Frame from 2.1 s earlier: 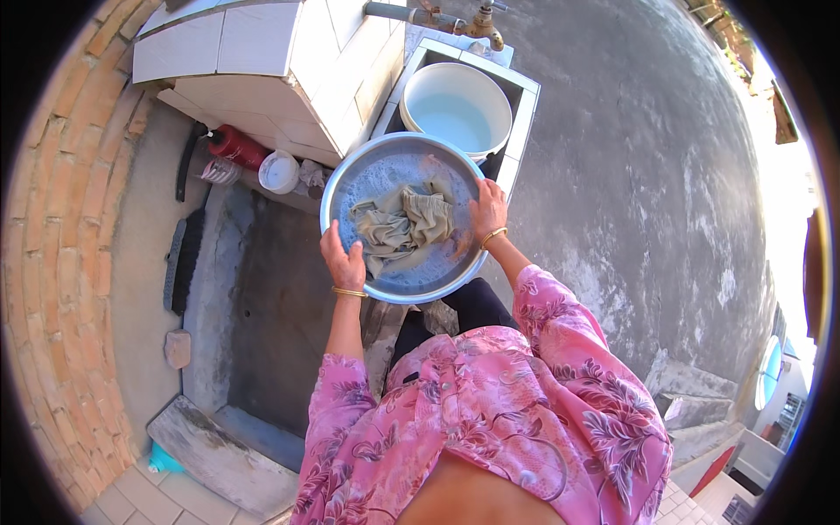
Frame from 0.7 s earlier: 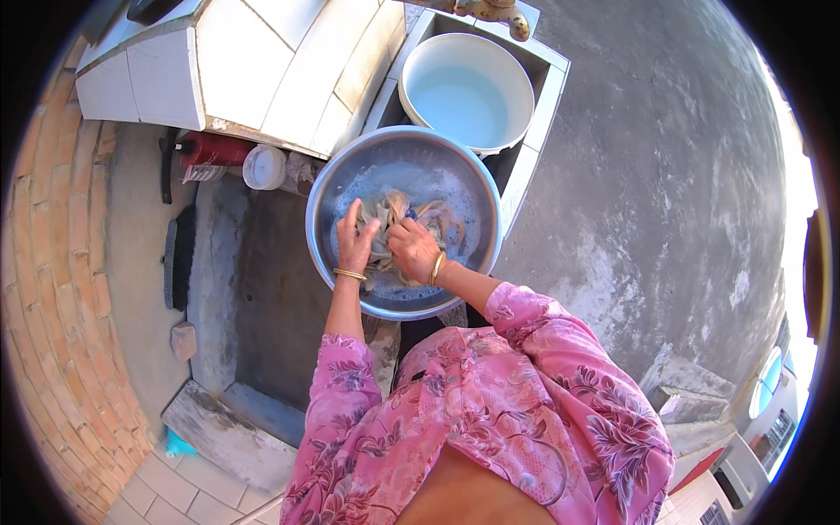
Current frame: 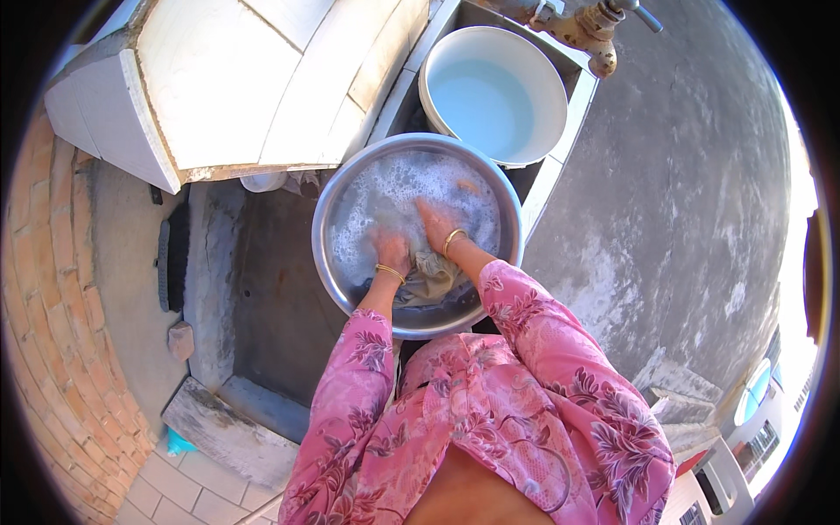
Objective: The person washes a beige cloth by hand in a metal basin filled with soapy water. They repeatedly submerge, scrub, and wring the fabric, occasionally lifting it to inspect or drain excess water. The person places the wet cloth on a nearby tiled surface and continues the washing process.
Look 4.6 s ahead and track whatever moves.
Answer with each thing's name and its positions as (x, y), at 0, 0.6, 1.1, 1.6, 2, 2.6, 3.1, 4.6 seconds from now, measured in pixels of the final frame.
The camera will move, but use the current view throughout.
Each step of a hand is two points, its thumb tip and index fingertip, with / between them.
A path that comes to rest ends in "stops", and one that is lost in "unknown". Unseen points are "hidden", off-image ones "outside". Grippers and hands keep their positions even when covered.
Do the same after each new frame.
beige cloth: (420, 262) (416, 259) (417, 272) (400, 258) (420, 265) (415, 261) (404, 255) (409, 251)
left hand: (408, 243)/(402, 233) (398, 258)/(392, 235) (399, 246)/(392, 232) (376, 223)/(376, 219) (415, 257)/(409, 241) (387, 210)/(383, 213) (414, 270)/(402, 250) (408, 248)/(397, 243)
right hand: (422, 222)/(415, 198) (413, 287)/(410, 263) (416, 234)/(395, 204) (389, 226)/(400, 217) (420, 258)/(427, 236) (416, 204)/(422, 209) (422, 270)/(422, 246) (414, 237)/(415, 208)

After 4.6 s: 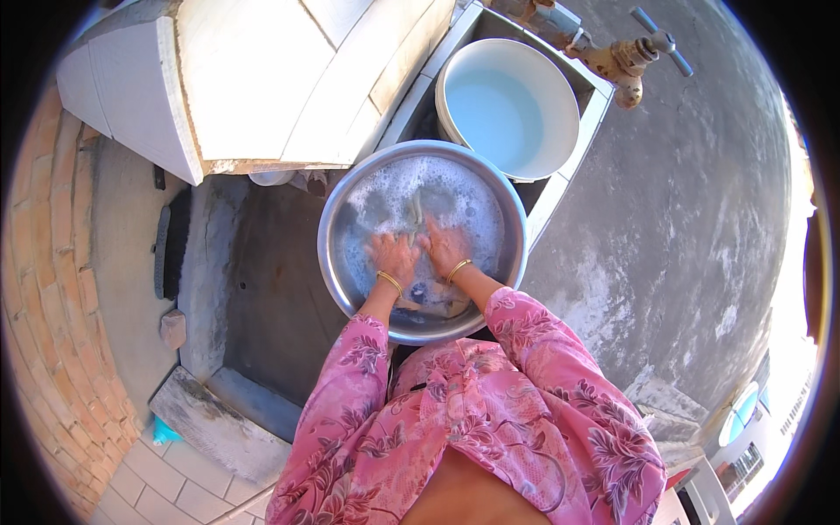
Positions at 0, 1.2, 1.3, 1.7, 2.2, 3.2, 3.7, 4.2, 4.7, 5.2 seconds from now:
round black lid: hidden hidden hidden hidden hidden hidden hidden (79, 180) (264, 160) (270, 156)
left hand: (415, 251)/(404, 245) (413, 253)/(408, 238) (409, 250)/(402, 237) (395, 209)/(395, 210) (417, 267)/(404, 252) (381, 276)/(380, 261) unknown
right hand: (422, 241)/(426, 213) (420, 251)/(424, 229) (424, 256)/(424, 242) (415, 198)/(419, 199) (449, 279)/(451, 256) (391, 244)/(379, 228) outside unknown

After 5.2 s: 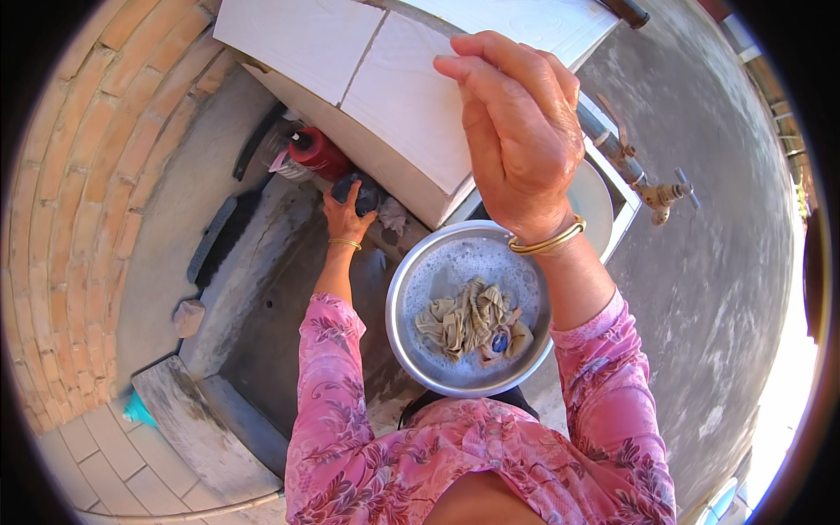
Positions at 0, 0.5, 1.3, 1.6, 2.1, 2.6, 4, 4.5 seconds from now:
beige cloth: (470, 320) (470, 320) (466, 323) (466, 314) (470, 315) (467, 321) (460, 305) (465, 313)
left hand: (374, 216)/(357, 180) (401, 225)/(384, 197) (449, 288)/(447, 271) (453, 263)/(449, 257) (458, 327)/(461, 296) (457, 283)/(449, 277) (440, 300)/(443, 285) (463, 328)/(458, 302)
right hand: (463, 76)/(449, 63) (500, 200)/(491, 188) (485, 293)/(485, 291) (483, 288)/(485, 279) (474, 327)/(482, 304) (483, 287)/(486, 285) (470, 279)/(475, 283) (468, 322)/(477, 296)

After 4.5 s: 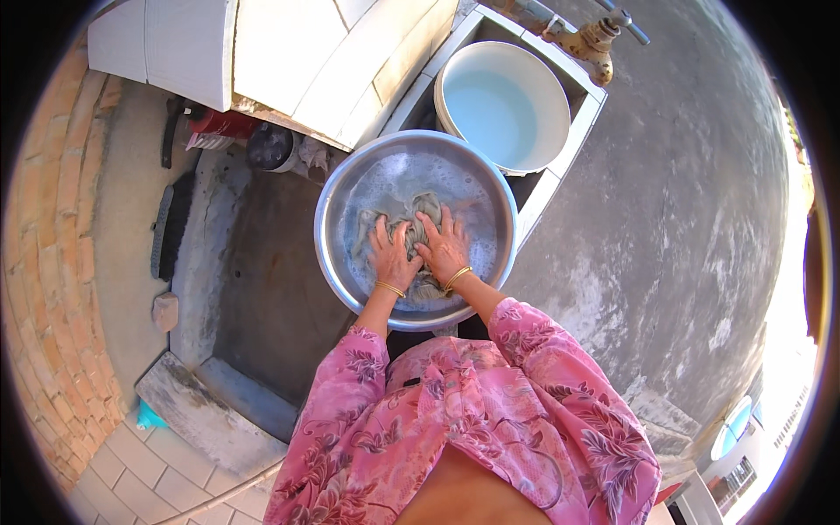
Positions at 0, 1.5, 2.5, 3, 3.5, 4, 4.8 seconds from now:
beige cloth: (412, 236) (410, 251) (406, 284) (381, 320) (409, 225) (418, 248) (412, 248)
left hand: (419, 254)/(407, 226) (408, 244)/(399, 213) (385, 243)/(377, 228) (357, 239)/(355, 213) (409, 225)/(388, 193) (391, 213)/(378, 194) (422, 253)/(409, 241)
right hand: (421, 245)/(425, 216) (430, 222)/(429, 193) (448, 226)/(449, 222) (463, 222)/(466, 221) (423, 230)/(438, 197) (421, 207)/(424, 198) (421, 243)/(422, 214)

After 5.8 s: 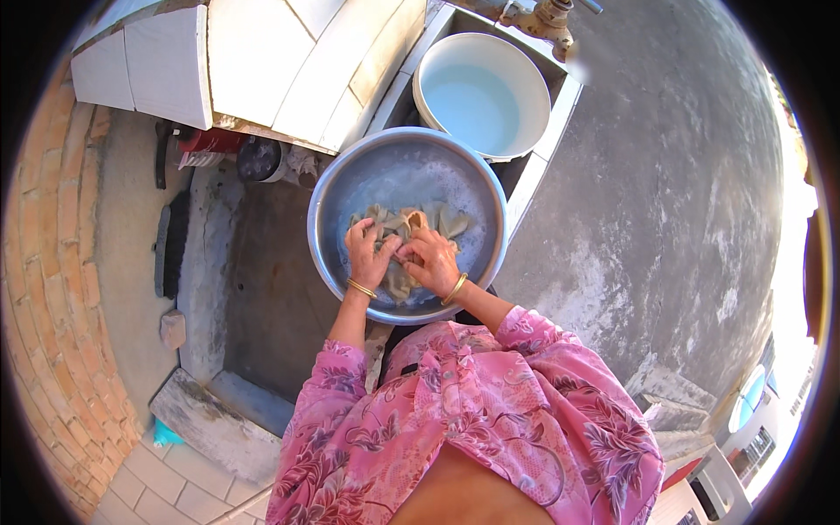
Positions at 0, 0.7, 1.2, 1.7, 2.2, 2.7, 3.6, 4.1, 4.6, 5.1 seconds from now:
beige cloth: (406, 244) (400, 261) (403, 249) (408, 249) (406, 232) (403, 231) (400, 230) (409, 237) (407, 229) (403, 242)
left hand: (393, 239)/(380, 225) (378, 225)/(371, 218) (386, 229)/(380, 220) (400, 233)/(388, 215) (404, 188)/(396, 177) (405, 250)/(393, 233) (388, 212)/(381, 197) (400, 239)/(395, 221) (398, 197)/(395, 195) (401, 261)/(391, 240)
right hand: (409, 268)/(407, 254) (411, 216)/(406, 211) (409, 253)/(416, 210) (423, 236)/(421, 224) (416, 179)/(423, 175) (414, 253)/(418, 226) (412, 214)/(421, 188) (417, 237)/(420, 220) (421, 193)/(421, 187) (417, 271)/(417, 247)

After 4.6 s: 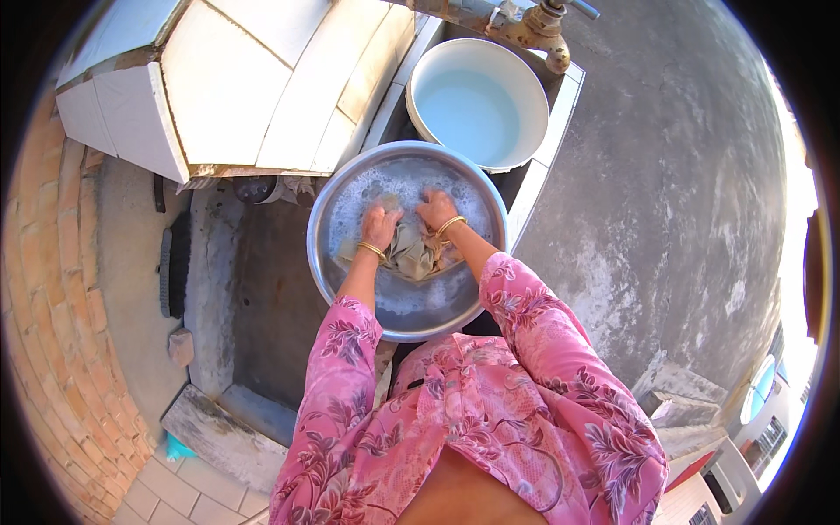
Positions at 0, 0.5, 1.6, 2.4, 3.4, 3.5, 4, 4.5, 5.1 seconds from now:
beige cloth: (408, 243) (404, 259) (397, 235) (416, 260) (409, 251) (416, 260) (409, 252) (405, 253) (418, 263)
left hand: (398, 211)/(395, 208) (403, 277)/(392, 257) (385, 232)/(375, 207) (398, 232)/(385, 216) (411, 259)/(394, 240) (408, 252)/(392, 234) (385, 206)/(387, 213) (408, 275)/(392, 252) (394, 229)/(387, 222)
right hand: (421, 206)/(421, 199) (419, 288)/(418, 264) (408, 224)/(407, 215) (426, 234)/(427, 222) (422, 244)/(427, 215) (422, 232)/(424, 204) (418, 202)/(422, 198) (418, 266)/(422, 239) (417, 208)/(421, 201)

